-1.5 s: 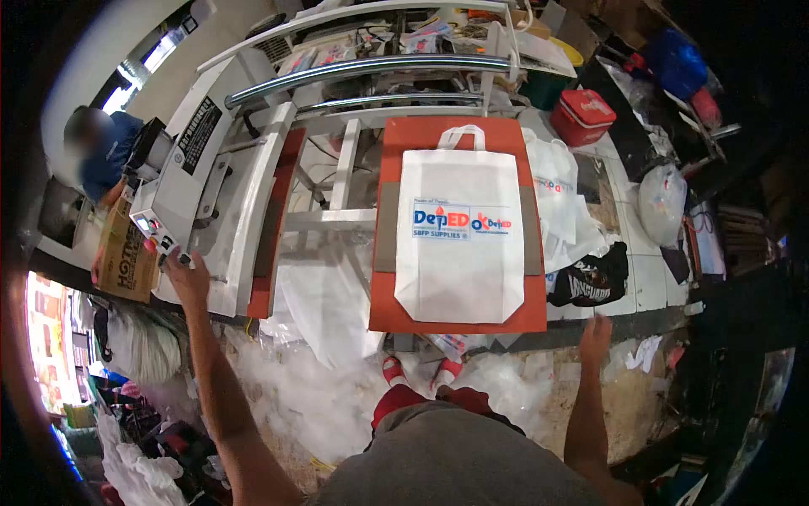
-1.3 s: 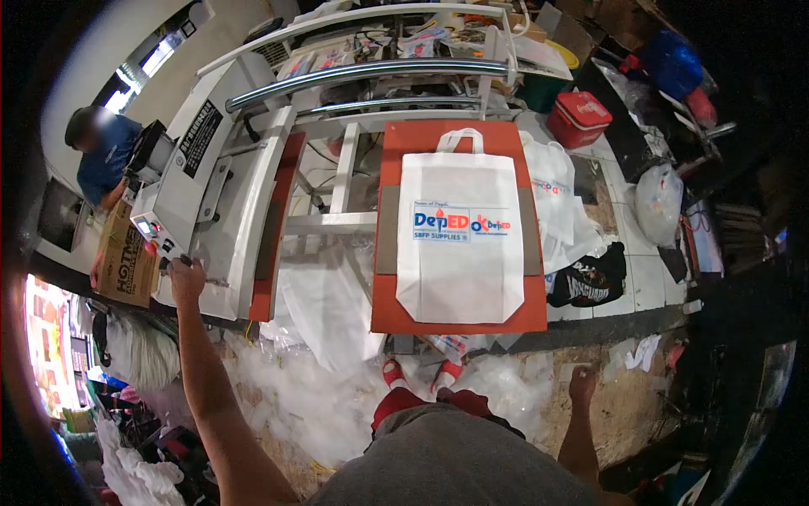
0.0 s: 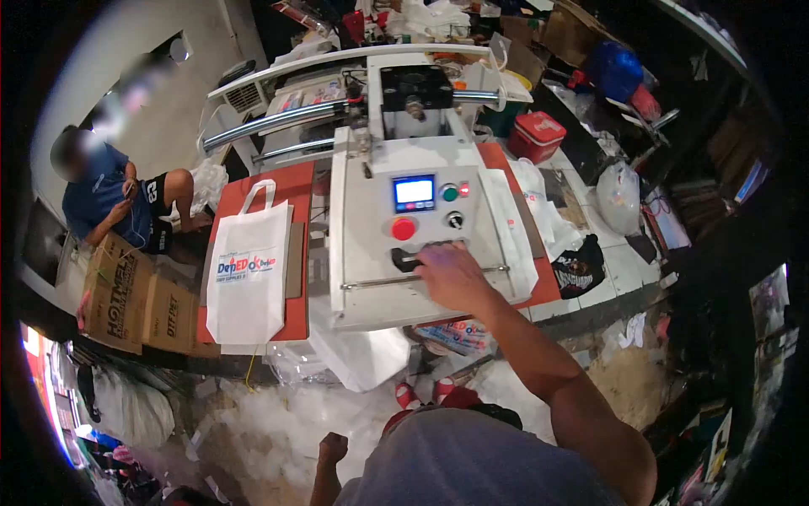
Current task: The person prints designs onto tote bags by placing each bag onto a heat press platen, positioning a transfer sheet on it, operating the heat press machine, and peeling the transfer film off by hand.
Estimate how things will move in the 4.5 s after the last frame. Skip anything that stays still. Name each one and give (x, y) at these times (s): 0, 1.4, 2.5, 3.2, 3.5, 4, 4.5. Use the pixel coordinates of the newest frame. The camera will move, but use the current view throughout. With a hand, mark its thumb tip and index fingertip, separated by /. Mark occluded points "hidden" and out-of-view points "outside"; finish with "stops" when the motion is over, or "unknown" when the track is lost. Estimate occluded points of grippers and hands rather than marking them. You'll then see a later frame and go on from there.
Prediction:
white sliding heat press head: (415, 215) (435, 230) stops
clear logo transfer film: (247, 267) (247, 267) (175, 347) hidden hidden hidden hidden
left hand: (343, 435)/(340, 437) (237, 339)/(239, 335) (184, 363)/(183, 368) (299, 476)/(300, 482) outside outside (302, 488)/(302, 489)
right hand: (416, 272)/(425, 263) (445, 265)/(454, 250) (314, 289)/(335, 278) (391, 334)/(402, 317) (346, 350)/(354, 334) (344, 360)/(351, 343) (391, 334)/(404, 327)

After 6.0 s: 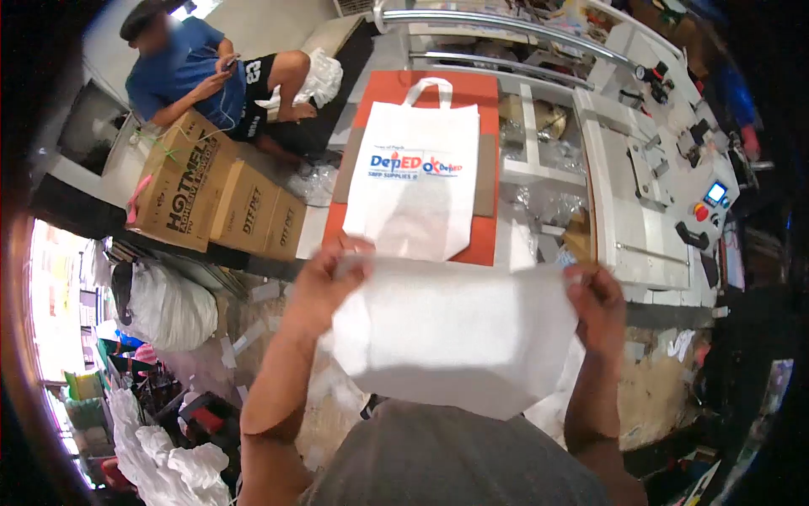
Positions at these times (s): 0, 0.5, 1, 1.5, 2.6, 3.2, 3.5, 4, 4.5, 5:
white tote bag: (449, 331) (388, 64) (412, 178) (408, 173) (416, 178) stops
left hand: (370, 269)/(369, 246) (308, 72)/(302, 44) (361, 173)/(362, 158) (349, 172)/(351, 153) (369, 183)/(373, 168) (375, 210)/(378, 150) (360, 202)/(350, 171) (354, 211)/(351, 188) (307, 245)/(302, 235) (378, 380)/(372, 379)
right hand: (568, 282)/(566, 266) (494, 73)/(487, 51) (463, 188)/(461, 176) (437, 172)/(439, 156) (428, 171)/(435, 146) (427, 172)/(437, 149) (432, 193)/(444, 169) unknown

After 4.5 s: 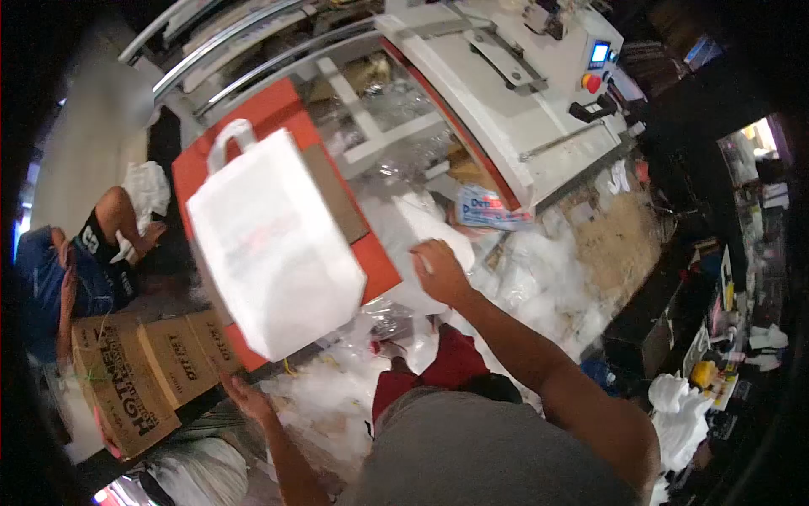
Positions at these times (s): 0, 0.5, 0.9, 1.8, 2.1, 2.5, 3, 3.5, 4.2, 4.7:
white sliding heat press head: (521, 86) (521, 86) (521, 86) (521, 86) (521, 86) (521, 86) (521, 86) (521, 86) (518, 48) (472, 65)
clear logo transfer film: hidden hidden hidden (225, 365) (227, 276) (230, 262) (228, 263) (231, 263) (218, 281) (218, 281)
left hand: (240, 377)/(229, 370) (390, 420)/(385, 421) (403, 385)/(395, 377) (263, 354)/(255, 334) (208, 277)/(200, 269) (210, 260)/(198, 254) (234, 301)/(218, 285) (233, 302)/(219, 285) (275, 413)/(267, 409) (312, 416)/(312, 416)
right hand: (416, 259)/(415, 248) (529, 222)/(533, 222) (517, 247)/(518, 247) (258, 278)/(254, 267) (289, 218)/(296, 202) (291, 259)/(282, 233) (292, 260)/(284, 232) (292, 259)/(284, 233) (569, 107)/(586, 96) (527, 127)/(540, 117)

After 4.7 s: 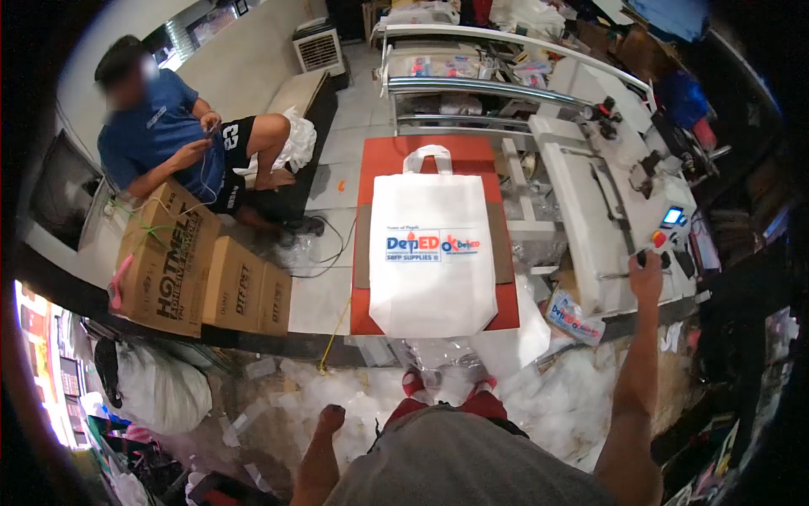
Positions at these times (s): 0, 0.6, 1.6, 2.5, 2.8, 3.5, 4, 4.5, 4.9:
white sliding heat press head: (619, 202) (508, 213) (414, 186) stops
clear logo transfer film: hidden (630, 234) (630, 234) (630, 233) (605, 226) hidden hidden hidden hidden
white tote bag: (528, 326) (528, 326) (528, 326) (528, 326) (528, 326) (528, 326) (511, 317) (518, 323) (551, 329)
left hand: (344, 406)/(341, 407) (407, 412)/(403, 413) (478, 474)/(476, 475) (659, 249)/(657, 240) (632, 209)/(627, 208) (565, 390)/(560, 392) (510, 462)/(503, 462) (508, 421)/(500, 420) (512, 384)/(501, 384)
right hand: (637, 255)/(646, 252) (558, 273)/(558, 266) (609, 359)/(608, 354) (657, 256)/(664, 243) (658, 256)/(665, 242) (658, 296)/(654, 293) (536, 329)/(544, 317) (547, 331)/(550, 328) (572, 330)/(563, 320)

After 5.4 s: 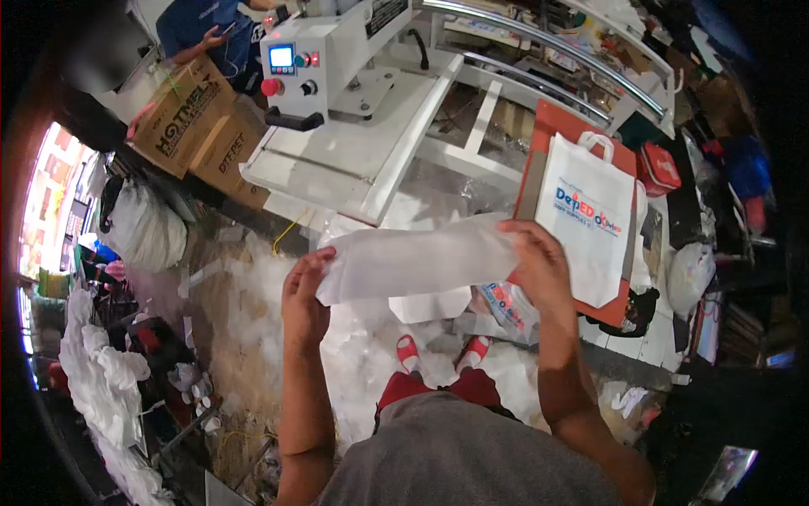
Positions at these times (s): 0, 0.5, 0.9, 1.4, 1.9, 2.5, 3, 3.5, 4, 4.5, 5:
white tote bag: (417, 259) (709, 121) (592, 224) (594, 226) (591, 221) stops
left hand: (319, 256)/(328, 243) (663, 71)/(678, 36) (541, 244)/(545, 226) (543, 240)/(545, 220) (575, 247)/(586, 227) (588, 182)/(590, 161) (563, 251)/(568, 226) (556, 230)/(558, 206) (551, 215)/(551, 197) (562, 229)/(567, 218) (555, 236)/(561, 213)
right hand: (507, 238)/(501, 218) (767, 230)/(777, 215) (616, 284)/(619, 272) (618, 285)/(623, 274) (590, 255)/(607, 233) (591, 252)/(607, 231) (599, 184)/(605, 168) (622, 239)/(634, 234) (625, 237)/(626, 241) (610, 246)/(617, 236) (606, 248)/(612, 235)

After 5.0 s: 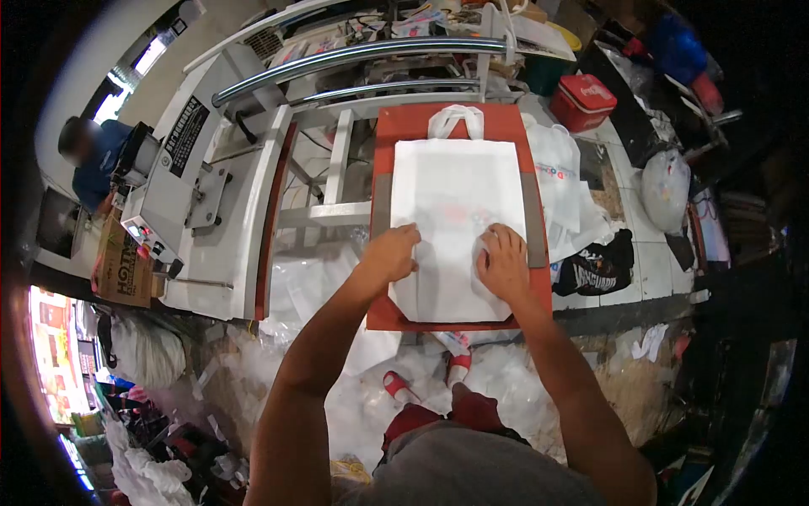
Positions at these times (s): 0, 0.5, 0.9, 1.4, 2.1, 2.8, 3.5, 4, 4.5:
clear logo transfer film: hidden hidden hidden hidden hidden hidden hidden (444, 400) (458, 224)
left hand: (414, 266)/(414, 236) (407, 273)/(394, 252) (397, 275)/(385, 272) (391, 276)/(383, 272) (350, 454)/(346, 456) (333, 446)/(328, 446) (338, 432)/(337, 432) (433, 392)/(435, 366) (409, 216)/(399, 203)
right hand: (485, 250)/(487, 233) (507, 263)/(515, 248) (521, 274)/(536, 263) (530, 275)/(537, 272) (469, 328)/(474, 325) (471, 302)/(475, 303) (491, 311)/(495, 310) (490, 369)/(483, 364) (523, 235)/(531, 217)

